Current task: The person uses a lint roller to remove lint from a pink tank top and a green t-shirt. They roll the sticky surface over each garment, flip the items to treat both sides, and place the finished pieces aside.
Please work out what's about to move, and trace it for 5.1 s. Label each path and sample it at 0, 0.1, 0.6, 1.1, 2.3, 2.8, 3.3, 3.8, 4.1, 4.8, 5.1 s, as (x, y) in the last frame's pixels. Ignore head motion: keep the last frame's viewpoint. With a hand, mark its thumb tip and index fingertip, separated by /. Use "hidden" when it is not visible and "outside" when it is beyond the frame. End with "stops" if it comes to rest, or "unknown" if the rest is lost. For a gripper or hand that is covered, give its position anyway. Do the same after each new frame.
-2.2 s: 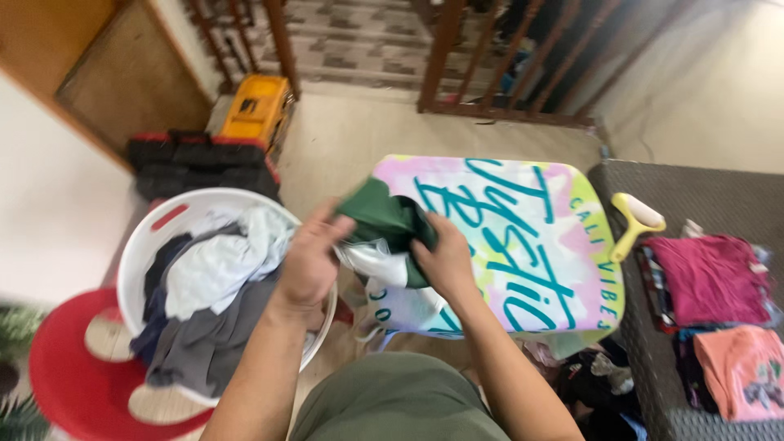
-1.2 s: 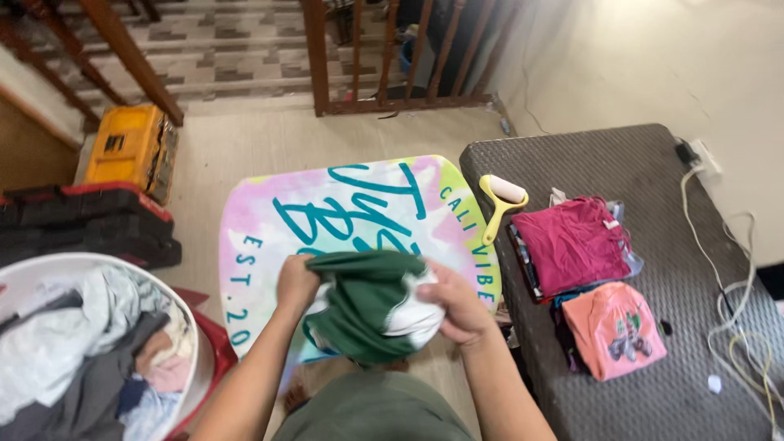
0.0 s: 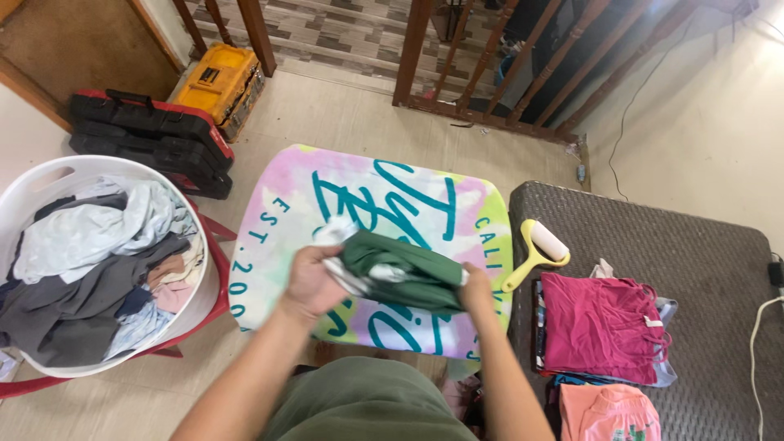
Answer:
green and white t-shirt: (394, 272) (405, 299) (376, 231) (427, 257) (368, 234) (400, 164) (402, 203) (397, 227) stops
yellow lint roller: (539, 252) (539, 252) (539, 252) (539, 252) (539, 252) (539, 252) (539, 252) (547, 238) (504, 218) (447, 285) (502, 296)
left hand: (338, 245)/(365, 237) (360, 261)/(395, 256) (306, 229)/(305, 231) (295, 207)/(302, 204) (277, 189)/(281, 186) (284, 80)/(282, 75) (308, 276)/(308, 251) (300, 295)/(302, 285) (317, 282)/(309, 260) (303, 289)/(316, 267) (311, 286)/(316, 270)
right hand: (454, 273)/(455, 265) (430, 259)/(428, 255) (448, 237)/(439, 227) (459, 243)/(467, 228) (464, 288)/(462, 283) (540, 145)/(548, 143) (491, 290)/(488, 279) (512, 264)/(547, 255) (494, 256)/(511, 239) (475, 302)/(471, 285) (521, 305)/(521, 288)

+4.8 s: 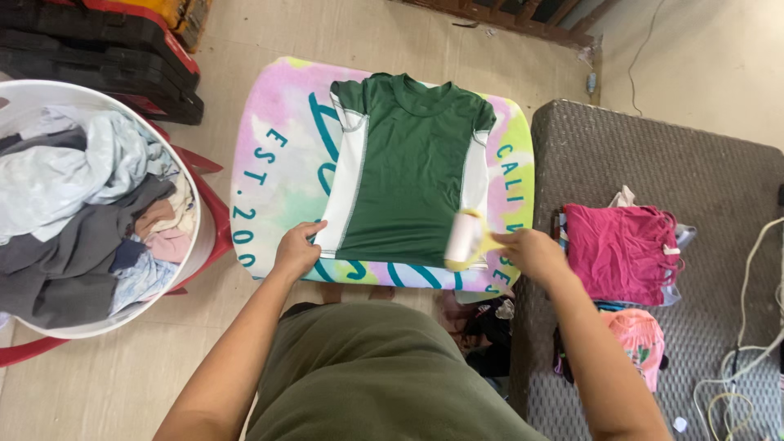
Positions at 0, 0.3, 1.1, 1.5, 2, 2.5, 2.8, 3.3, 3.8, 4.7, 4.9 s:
green and white t-shirt: (407, 169) (407, 169) (407, 169) (407, 169) (407, 169) (407, 169) (407, 169) (407, 169) (407, 169) (407, 169) (419, 179)
yellow lint roller: (475, 241) (533, 251) (488, 218) (502, 193) (410, 172) (546, 190) (431, 188) (384, 93) (393, 130) (436, 258) (388, 217)
left hand: (314, 248)/(326, 224) (324, 244)/(326, 226) (330, 221)/(337, 196) (344, 201)/(347, 178) (338, 190)/(350, 164) (337, 190)/(346, 163) (350, 190)/(366, 148) (350, 203)/(353, 125) (350, 201)/(352, 122) (360, 212)/(380, 179) (367, 285)/(381, 266)
right hand: (499, 255)/(494, 236) (549, 257)/(547, 239) (510, 229)/(505, 215) (521, 217)/(522, 200) (426, 184)/(419, 175) (557, 203)/(558, 189) (448, 224)/(454, 207) (396, 137)/(400, 131) (409, 177)/(414, 165) (464, 288)/(468, 274) (421, 241)/(427, 225)

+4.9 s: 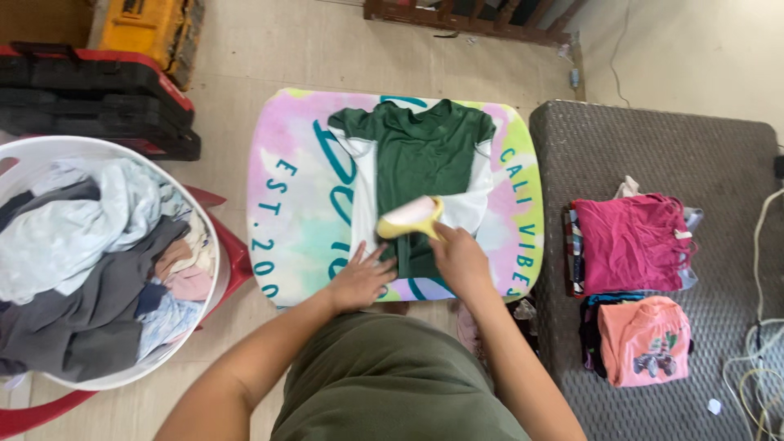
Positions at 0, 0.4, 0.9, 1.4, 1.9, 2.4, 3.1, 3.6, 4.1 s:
green and white t-shirt: (419, 181) (395, 194) (422, 161) (428, 160) (457, 173) (416, 198) (529, 206) (421, 181) (402, 160)
yellow lint roller: (414, 220) (441, 170) (466, 197) (468, 169) (463, 106) (449, 157) (698, 125) (429, 32) (391, 209)
left hand: (384, 290)/(395, 271) (398, 281)/(402, 275) (418, 259)/(435, 247) (431, 261)/(435, 248) (432, 271)/(424, 268) (313, 244)/(317, 250) (396, 223)/(416, 213) (341, 255)/(348, 247) (334, 239)/(332, 224)
right hand: (435, 241)/(439, 224) (451, 197)/(459, 182) (472, 219)/(479, 211) (473, 182)/(480, 176) (469, 121)/(476, 112) (452, 189)/(458, 182) (617, 157)/(624, 157) (438, 86)/(448, 78) (415, 213)/(405, 197)

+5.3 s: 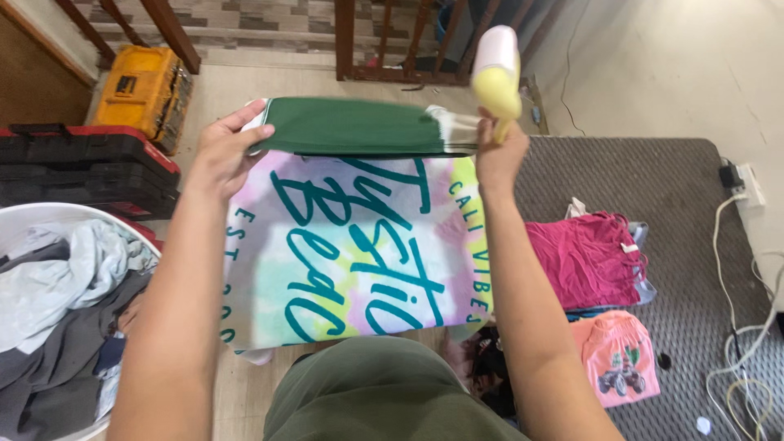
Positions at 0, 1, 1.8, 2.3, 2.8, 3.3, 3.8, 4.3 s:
green and white t-shirt: (361, 127) (374, 249) (374, 249) (374, 249) (375, 242) (371, 248) (371, 245) (380, 232)
yellow lint roller: (497, 80) (353, 220) (485, 213) (409, 200) (469, 185) (390, 193) (462, 207) (360, 258)
left hand: (268, 137)/(263, 111) (314, 263)/(318, 205) (322, 242)/(320, 194) (322, 245)/(316, 187) (316, 185)/(296, 181) (292, 179)/(297, 181) (272, 185)/(266, 170) (312, 272)/(301, 263)
right hand: (484, 128)/(481, 123) (379, 230)/(372, 211) (492, 211)/(503, 205) (424, 202)/(423, 194) (489, 195)/(495, 190) (408, 194)/(403, 187) (481, 211)/(478, 199) (388, 263)/(384, 248)

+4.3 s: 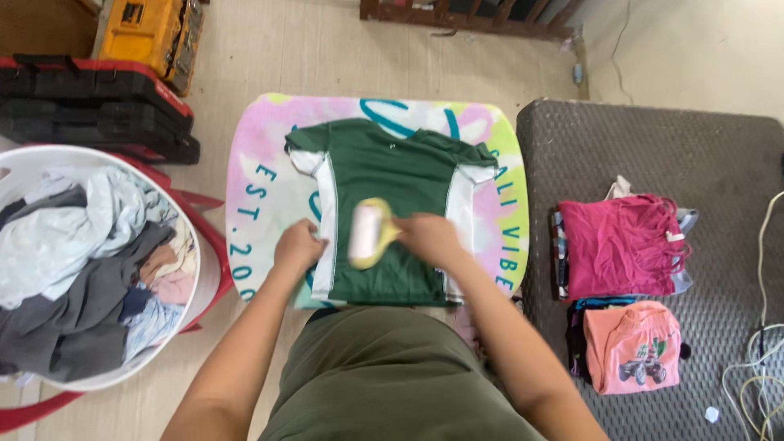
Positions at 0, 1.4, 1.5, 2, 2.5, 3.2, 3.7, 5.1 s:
green and white t-shirt: (394, 202) (391, 216) (394, 222) (394, 226) (404, 234) (397, 233) (401, 236) (379, 221)
yellow lint roller: (376, 233) (473, 288) (521, 272) (532, 259) (528, 308) stops
left hand: (323, 240)/(311, 230) (311, 298)/(319, 296) (315, 301)/(320, 299) (336, 302)/(333, 301) (367, 290)/(362, 265) (366, 242)/(367, 248) (361, 276)/(352, 236) (333, 236)/(322, 216)
right hand: (404, 238)/(400, 221) (489, 251)/(479, 238) (530, 245)/(524, 231) (483, 255)/(507, 237) (469, 218)/(467, 200) (411, 234)/(408, 216) (439, 212)/(433, 204) (448, 239)/(427, 216)

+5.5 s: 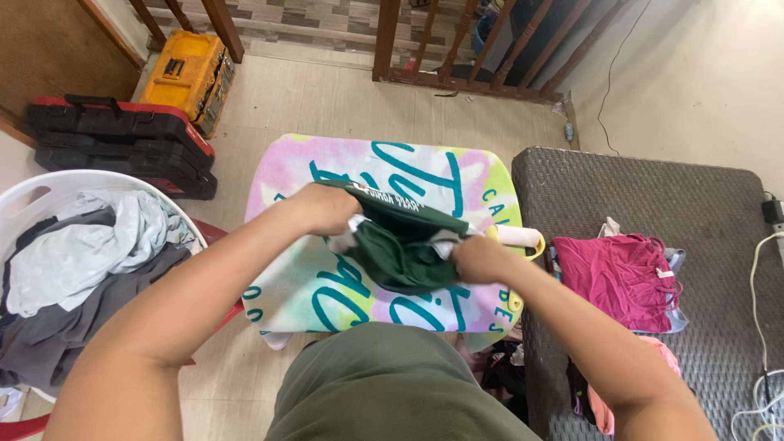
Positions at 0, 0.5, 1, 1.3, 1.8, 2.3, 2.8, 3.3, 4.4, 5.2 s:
green and white t-shirt: (402, 239) (402, 227) (408, 226) (391, 230) (394, 252) (430, 116) (403, 207) (397, 219) stops
yellow lint roller: (518, 243) (518, 243) (518, 243) (518, 243) (518, 243) (518, 243) (518, 243) (530, 243) (449, 261) (362, 206)
left hand: (337, 225)/(347, 221) (317, 158)/(320, 170) (277, 176)/(287, 176) (289, 168)/(289, 167) (267, 204)/(246, 214) (274, 77)/(274, 52) (310, 266)/(317, 255) (323, 282)/(318, 269) (317, 288)/(321, 260) (326, 238)/(333, 220)
right hand: (469, 268)/(458, 259) (527, 199)/(517, 197) (544, 239)/(550, 232) (521, 236)/(525, 234) (515, 280)/(519, 272) (584, 126)/(602, 110) (471, 311)/(496, 279) (510, 297)/(535, 280) (513, 275)/(499, 262) (418, 221)/(411, 217)

